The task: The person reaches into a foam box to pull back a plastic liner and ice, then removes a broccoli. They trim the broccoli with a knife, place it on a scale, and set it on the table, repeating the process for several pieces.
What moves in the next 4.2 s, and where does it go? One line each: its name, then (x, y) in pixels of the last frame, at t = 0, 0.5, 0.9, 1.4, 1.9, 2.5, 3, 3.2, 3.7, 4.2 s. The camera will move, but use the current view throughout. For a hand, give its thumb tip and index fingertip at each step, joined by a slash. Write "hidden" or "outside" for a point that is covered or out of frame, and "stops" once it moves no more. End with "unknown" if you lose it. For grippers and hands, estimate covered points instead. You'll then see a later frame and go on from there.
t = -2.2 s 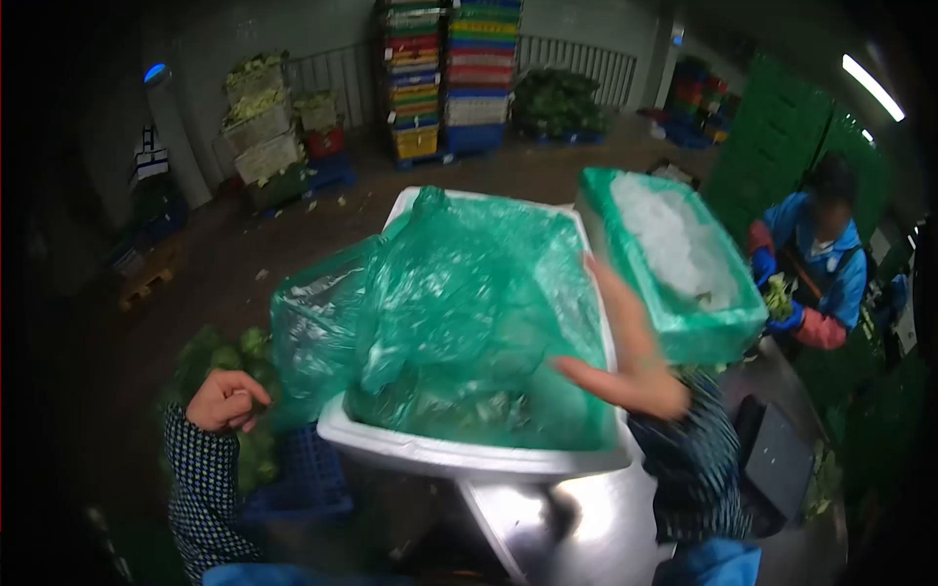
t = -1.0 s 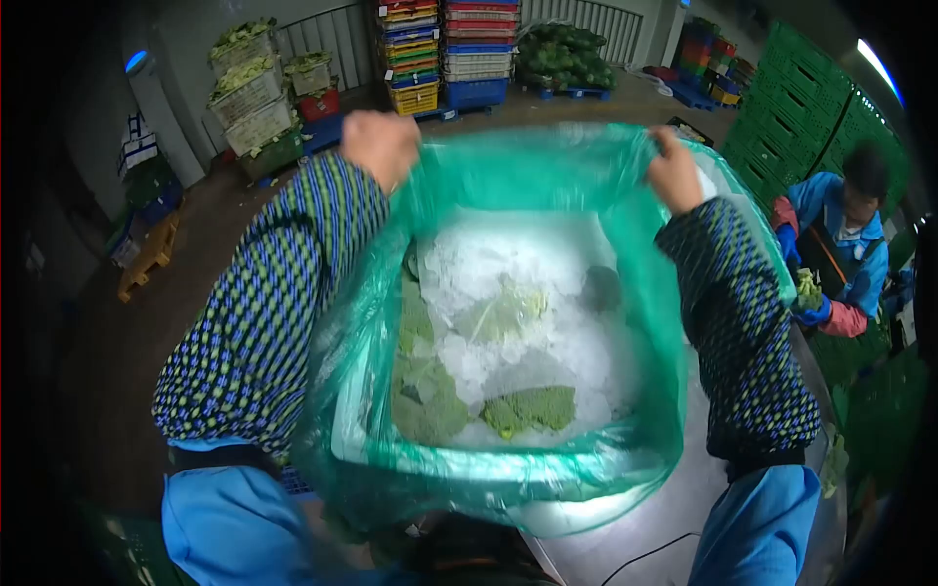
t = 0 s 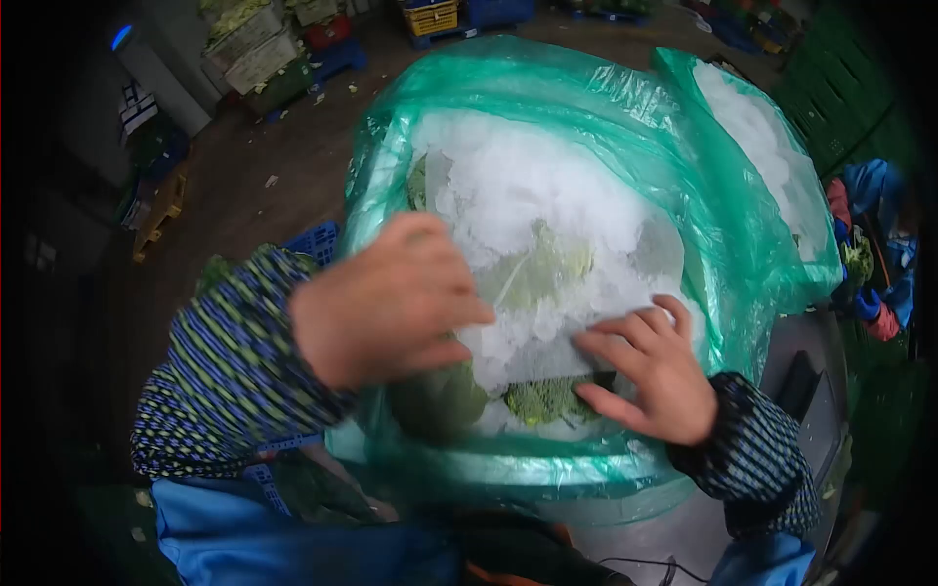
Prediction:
white sheet with crushed ice: (550, 242) (545, 238) (546, 228) (578, 227) (597, 233) (610, 257) stops
broccoli head: (437, 398) (437, 398) (445, 392) (468, 388) (479, 310) (466, 263) (683, 564) (692, 578) outside outside
curved knife with red handle: hidden outside outside outside outside (652, 584) (651, 578) (655, 579) (664, 563) (649, 559)
left hand: (456, 345)/(490, 315) (426, 437)/(444, 334) (415, 421)/(452, 313) (439, 425)/(499, 309) (437, 395)/(506, 180) (427, 272)/(450, 167) (689, 567)/(697, 541) outside/(704, 556) outside/(657, 572) outside/(627, 572)
right hand: (593, 393)/(594, 346) (579, 338)/(580, 335) (529, 358)/(535, 350) (639, 241)/(643, 246) (657, 229)/(660, 230) (715, 547)/(718, 540) outside outside outside outside/(690, 584)

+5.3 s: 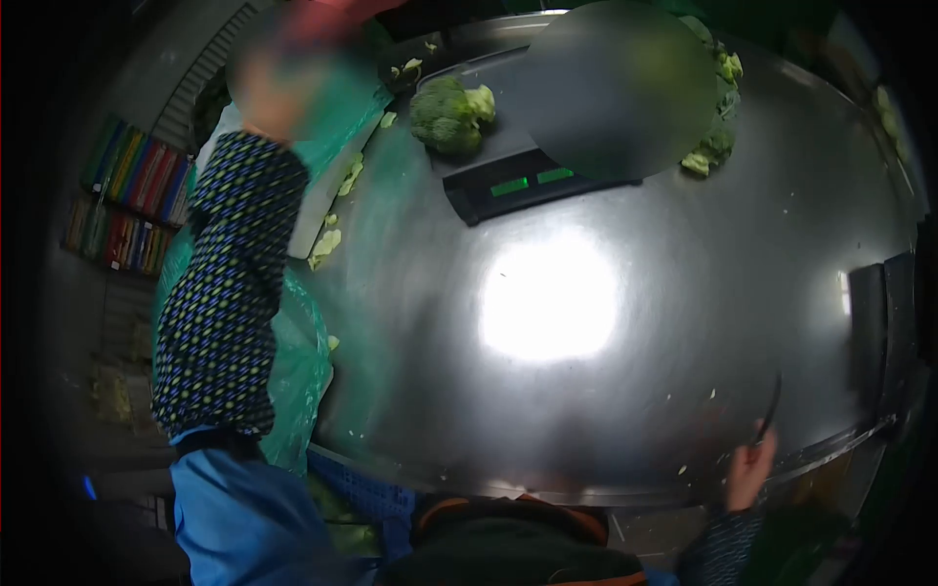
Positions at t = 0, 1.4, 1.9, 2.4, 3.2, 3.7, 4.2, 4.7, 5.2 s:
broccoli head: (448, 117) (686, 269) hidden hidden hidden hidden hidden hidden (812, 266)
broccoli head: (192, 419) (192, 419) (191, 418) (189, 416) (144, 428) (146, 412) (125, 423) (142, 432) (156, 424)
curved knife with red handle: (765, 420) hidden (508, 423) (398, 445) (410, 441) (413, 455) (407, 456) (423, 439) (448, 441)
left hand: (315, 65)/(293, 35) (686, 261)/(655, 233) (181, 415)/(167, 400) (200, 431)/(179, 417) (124, 443)/(137, 416) (147, 419)/(129, 415) (147, 430)/(112, 428) (128, 446)/(120, 435) (124, 435)/(142, 401)
right hand: (745, 445)/(765, 421) (599, 469)/(613, 459) (507, 462)/(514, 456) (405, 476)/(404, 454) (430, 466)/(424, 444) (426, 481)/(419, 457) (419, 472)/(411, 449) (433, 467)/(429, 444) (452, 472)/(451, 450)

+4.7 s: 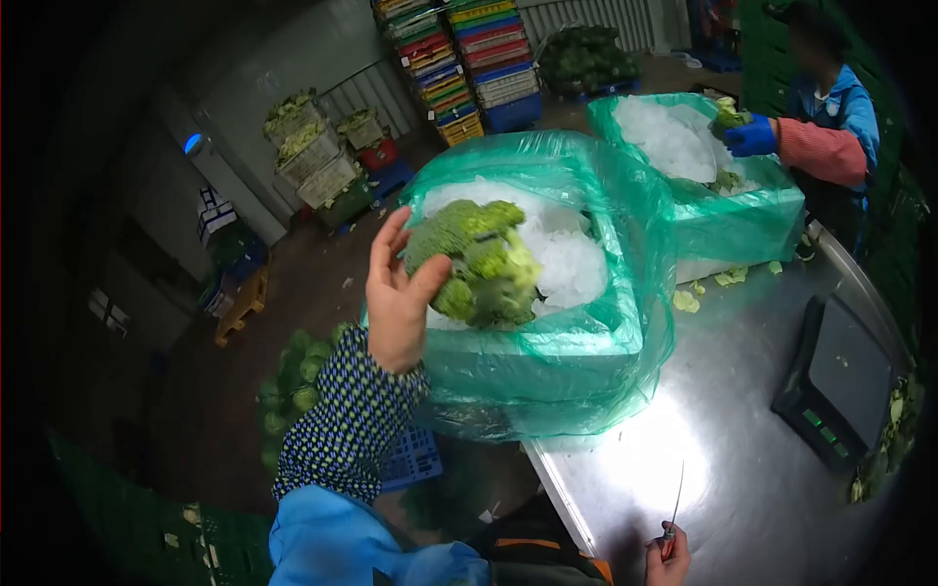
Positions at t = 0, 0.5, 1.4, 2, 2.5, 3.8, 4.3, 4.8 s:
broccoli head: (472, 264) (611, 341) (858, 385) (858, 385) (858, 385) hidden (721, 537) (721, 537)
curved knife with red handle: (671, 524) (684, 538) outside hidden hidden hidden hidden (670, 524)
left hand: (443, 255)/(411, 213) (549, 284)/(609, 290) (879, 265)/(866, 271) (870, 263)/(863, 253) (857, 257)/(850, 240) unknown
right hand: (651, 545)/(661, 527) (664, 559)/(674, 544) outside unknown

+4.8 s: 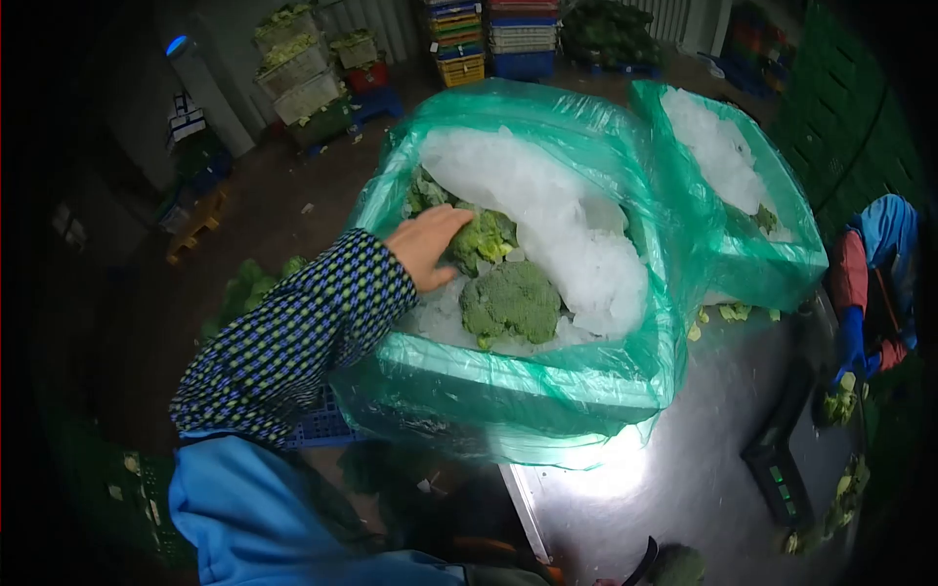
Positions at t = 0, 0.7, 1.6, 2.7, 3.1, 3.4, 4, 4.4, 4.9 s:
broccoli head: (510, 303) (521, 311) (425, 139) (695, 490) (840, 435) (828, 438) (828, 438) (831, 438) (785, 520)
curved knife with red handle: (642, 564) (641, 575) (638, 571) outside outside outside outside outside outside
left hand: (458, 274)/(477, 212) (492, 330)/(536, 282) (433, 186)/(436, 131) (677, 524)/(739, 465) (828, 450)/(862, 424) (827, 445)/(858, 403) (823, 394)/(828, 374) (825, 451)/(852, 403) (771, 544)/(822, 494)
right hand: (596, 585)/outside outside (602, 583)/(602, 582) outside outside outside outside outside outside

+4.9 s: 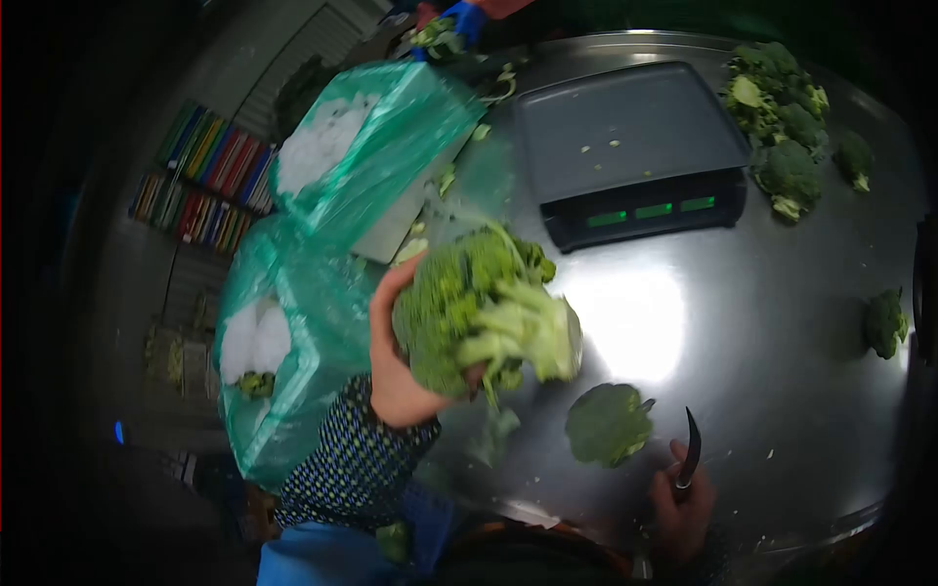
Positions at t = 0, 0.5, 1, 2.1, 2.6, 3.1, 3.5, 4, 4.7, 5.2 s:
broccoli head: (481, 315) (346, 456) (356, 457) (390, 466) (373, 468) (321, 461) (320, 480) (316, 439) (350, 452) (433, 421)
curved knife with red handle: (689, 461) (470, 508) (479, 467) (410, 487) (448, 469) (447, 432) (441, 525) (478, 466) (495, 443) (440, 215)
broccoli stem slice: hidden hidden hidden hidden hidden (442, 378) (463, 369) stops
small broccoli floret: hidden hidden hidden hidden hidden hidden hidden (403, 369) (421, 228) (439, 191)
left hand: (493, 360)/(412, 260) (374, 490)/(284, 470) (372, 487)/(302, 472) (371, 493)/(353, 449) (358, 499)/(339, 448) (269, 458)/(287, 430) (275, 519)/(265, 440) (331, 470)/(275, 439) (348, 477)/(302, 428) (427, 442)/(400, 397)
right hand: (657, 483)/(673, 451) (535, 525)/(495, 486) (532, 485)/(509, 456) (464, 492)/(445, 461) (469, 487)/(467, 464) (469, 467)/(477, 450) (476, 551)/(474, 527) (470, 514)/(484, 491) (477, 427)/(501, 408) (442, 217)/(441, 195)

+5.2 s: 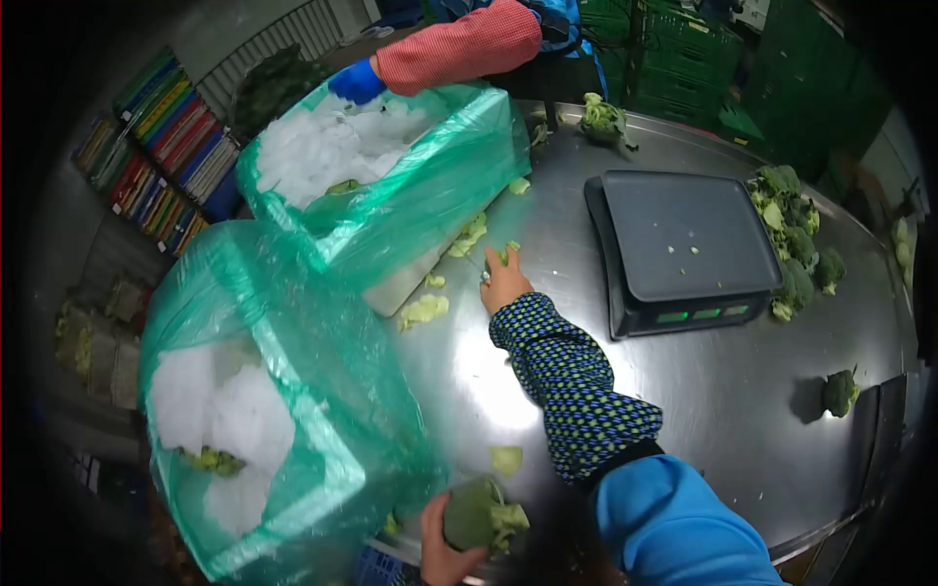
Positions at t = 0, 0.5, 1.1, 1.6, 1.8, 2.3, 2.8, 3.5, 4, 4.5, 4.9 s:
broccoli head: (665, 494) (665, 494) (704, 492) (710, 504) (712, 511) (664, 499) (665, 502) (663, 510) (665, 510) (667, 512) (672, 514)
curved knife with red handle: (487, 277) (779, 407) (781, 539) (806, 534) (774, 533) (704, 518) (743, 460) (728, 503) (713, 523) (711, 520) (715, 533)
small broccoli floret: (509, 253) (747, 397) (807, 520) (840, 517) (821, 522) hidden hidden hidden hidden hidden hidden
left hand: (490, 544)/(447, 497) (559, 562)/(559, 508) (731, 520)/(706, 475) (728, 510)/(734, 496) (712, 508)/(709, 490) (680, 527)/(660, 474) (685, 529)/(665, 473) (683, 534)/(664, 477) (674, 540)/(651, 486) (685, 520)/(657, 493) (692, 526)/(668, 493)
right hand: (491, 280)/(490, 253) (737, 427)/(747, 404) (737, 551)/(764, 522) (768, 542)/(798, 519) (749, 542)/(777, 514) (678, 538)/(696, 513) (738, 478)/(750, 451) (709, 521)/(709, 501) (687, 545)/(700, 528) (697, 541)/(706, 526) (688, 544)/(701, 528)

